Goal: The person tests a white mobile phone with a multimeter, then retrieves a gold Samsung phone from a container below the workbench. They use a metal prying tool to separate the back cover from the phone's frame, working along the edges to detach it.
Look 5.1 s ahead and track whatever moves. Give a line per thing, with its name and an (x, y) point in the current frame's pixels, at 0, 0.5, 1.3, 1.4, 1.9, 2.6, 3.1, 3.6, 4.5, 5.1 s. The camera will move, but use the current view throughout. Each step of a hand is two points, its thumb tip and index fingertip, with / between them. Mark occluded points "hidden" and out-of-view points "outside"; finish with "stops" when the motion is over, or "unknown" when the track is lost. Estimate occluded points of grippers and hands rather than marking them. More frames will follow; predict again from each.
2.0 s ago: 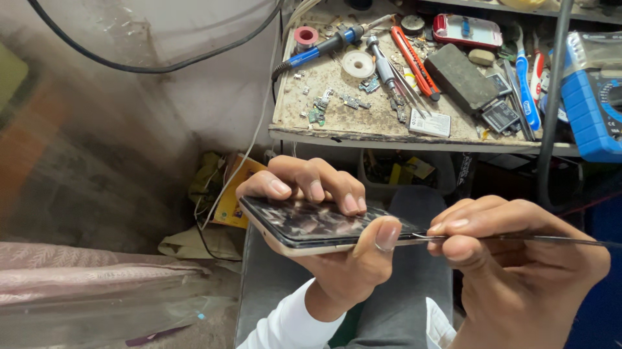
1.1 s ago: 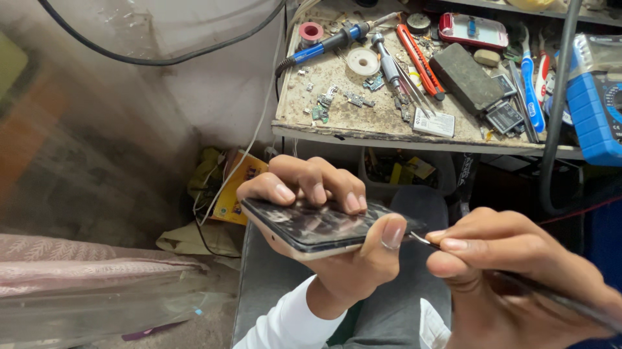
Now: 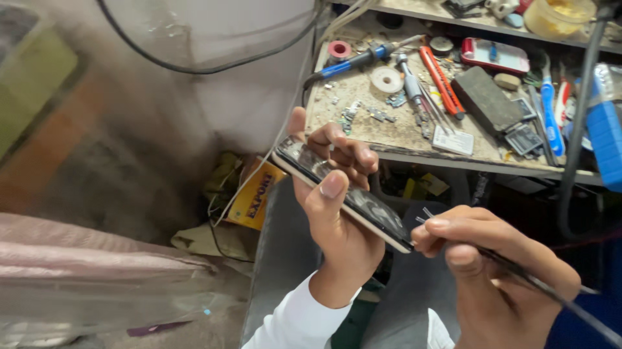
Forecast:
gold Samsung phone with black screen: (342, 196) (341, 187) (370, 180) (376, 180) (403, 177) (409, 170) (409, 163) (410, 164) (428, 172) (429, 172)
black metal prying tweezers: (520, 273) (448, 264) (454, 275) (464, 276) (507, 272) (508, 259) (506, 247) (489, 248) (593, 221) (578, 205)
left hand: (336, 176)/(304, 111) (307, 165)/(316, 100) (339, 138)/(370, 100) (350, 141)/(348, 90) (392, 152)/(366, 92) (357, 133)/(422, 119) (383, 183)/(405, 104) (405, 177)/(414, 106) (423, 190)/(424, 106) (425, 198)/(424, 113)
right hand: (443, 236)/(437, 227) (379, 255)/(396, 201) (415, 229)/(425, 203) (425, 225)/(436, 202) (451, 206)/(481, 190) (476, 186)/(486, 167) (468, 189)/(475, 160) (459, 193)/(472, 179) (569, 231)/(577, 216) (568, 228)/(566, 211)

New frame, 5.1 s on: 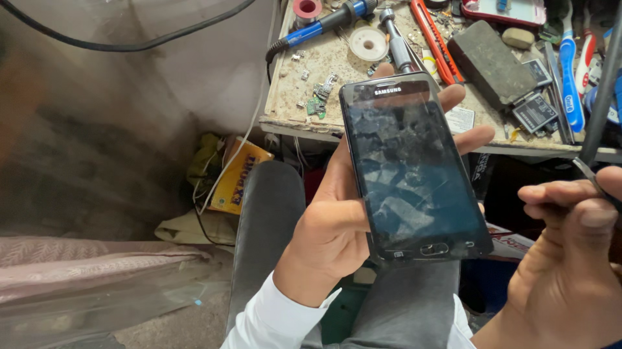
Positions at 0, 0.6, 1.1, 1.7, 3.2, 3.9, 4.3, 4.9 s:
gold Samsung phone with black screen: (410, 167) (319, 145) (297, 143) (298, 138) (368, 138) (373, 138) stops
black metal prying tweezers: (601, 188) (559, 135) (533, 100) (542, 55) stops
gray precision screwdriver: (398, 48) (398, 48) (398, 48) (396, 42) (530, 165) (539, 167) (557, 170) (565, 170)
left hand: (403, 206)/(405, 84) (310, 159)/(316, 80) (285, 149)/(265, 76) (284, 167)/(222, 80) (363, 161)/(307, 44) (376, 138)/(317, 56) (372, 137)/(323, 60) (360, 120)/(327, 53)
right hand: (587, 217)/(585, 194) (495, 123)/(518, 129) (533, 80)/(563, 85) (396, 57)/(414, 34) (477, 173)/outside (473, 162)/(621, 91) (476, 168)/outside (482, 171)/outside

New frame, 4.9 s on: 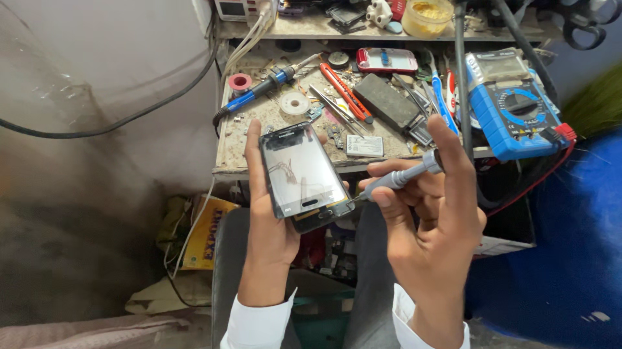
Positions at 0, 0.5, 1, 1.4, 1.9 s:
gray precision screwdriver: (398, 177) (386, 180) (372, 206) (358, 226) (356, 221)
left hand: (286, 163)/(256, 116) (293, 171)/(254, 116) (298, 172)/(258, 120) (298, 171)/(261, 124) (297, 176)/(269, 124)
right hand: (374, 186)/(439, 117) (366, 188)/(408, 129) (351, 209)/(378, 199) (354, 221)/(350, 213) (360, 223)/(358, 213)

